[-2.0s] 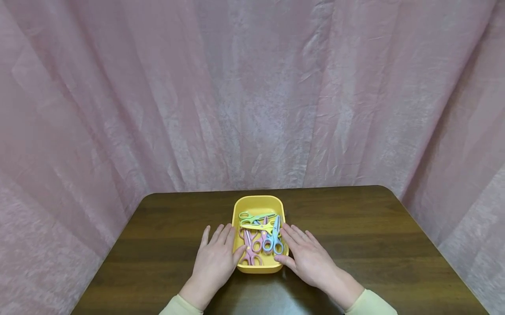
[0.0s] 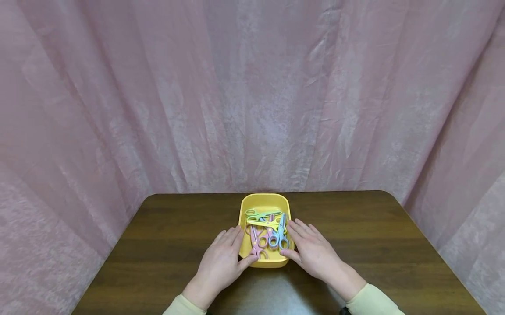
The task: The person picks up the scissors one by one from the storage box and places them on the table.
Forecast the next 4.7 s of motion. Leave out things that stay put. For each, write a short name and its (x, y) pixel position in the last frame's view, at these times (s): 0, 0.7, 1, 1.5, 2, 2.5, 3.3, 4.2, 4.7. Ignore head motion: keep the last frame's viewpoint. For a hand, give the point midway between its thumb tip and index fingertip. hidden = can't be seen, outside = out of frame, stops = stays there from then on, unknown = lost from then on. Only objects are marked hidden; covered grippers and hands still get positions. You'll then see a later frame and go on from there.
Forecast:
light blue scissors: (280, 234) (280, 234) (280, 234) (286, 227) (283, 226) (281, 227) (278, 231) (287, 227) (306, 226)
right hand: (281, 237) (272, 244) (273, 250) (273, 249) (273, 248) (274, 247) (270, 245) (281, 236) (299, 234)

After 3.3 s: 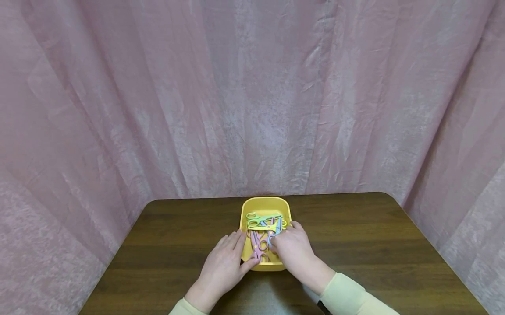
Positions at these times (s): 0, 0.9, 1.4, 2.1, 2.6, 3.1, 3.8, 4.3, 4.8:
light blue scissors: (277, 232) (286, 226) (305, 223) (317, 235) (318, 241) (316, 244) (316, 243) (321, 241) (331, 234)
right hand: (271, 248) (281, 239) (299, 236) (315, 248) (318, 256) (314, 260) (309, 268) (313, 265) (322, 256)

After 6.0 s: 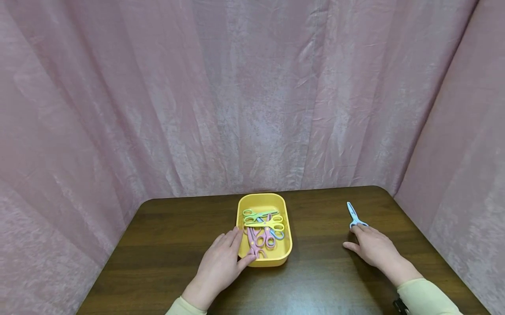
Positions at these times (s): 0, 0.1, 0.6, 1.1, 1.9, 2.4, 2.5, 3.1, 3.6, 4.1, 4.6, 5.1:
light blue scissors: (354, 218) (357, 217) (368, 217) (375, 216) (381, 217) (387, 218) stops
right hand: (344, 237) (346, 237) (357, 234) (364, 232) (369, 230) (376, 231) (377, 231) (377, 230) (369, 220) (345, 220) (324, 225) (300, 229)

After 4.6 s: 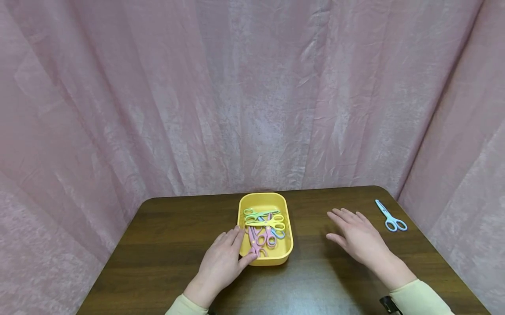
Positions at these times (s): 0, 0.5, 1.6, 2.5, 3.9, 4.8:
right hand: (325, 224) (301, 228) (271, 238) (267, 239) stops

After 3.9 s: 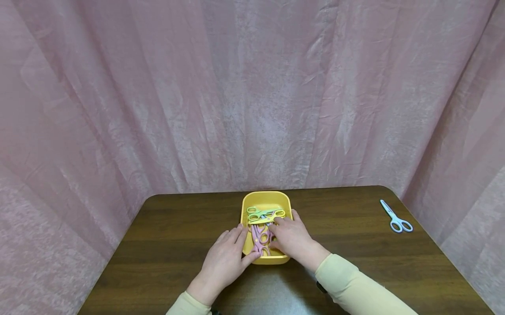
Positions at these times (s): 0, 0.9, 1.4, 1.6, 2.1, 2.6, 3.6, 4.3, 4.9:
yellow scissors: (268, 219) (269, 220) (268, 222) (266, 223) (265, 225) (265, 226) (266, 223) (275, 220) (289, 220)
right hand: (268, 239) (269, 239) (268, 238) (266, 235) (267, 235) (265, 237) (262, 234) (272, 231) (286, 231)

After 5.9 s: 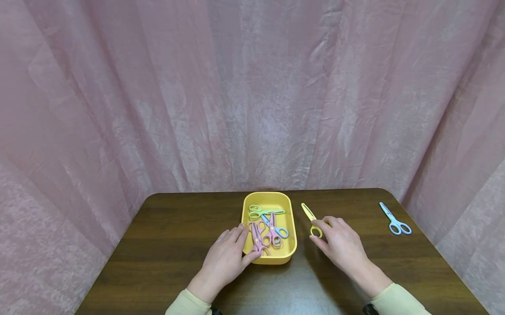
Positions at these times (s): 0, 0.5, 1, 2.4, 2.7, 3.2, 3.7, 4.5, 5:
yellow scissors: (313, 220) (318, 231) (319, 234) (318, 236) (319, 237) (321, 235) (330, 229) (350, 222) (358, 219)
right hand: (308, 230) (314, 240) (315, 246) (314, 258) (314, 259) (316, 256) (323, 249) (341, 238) (349, 234)

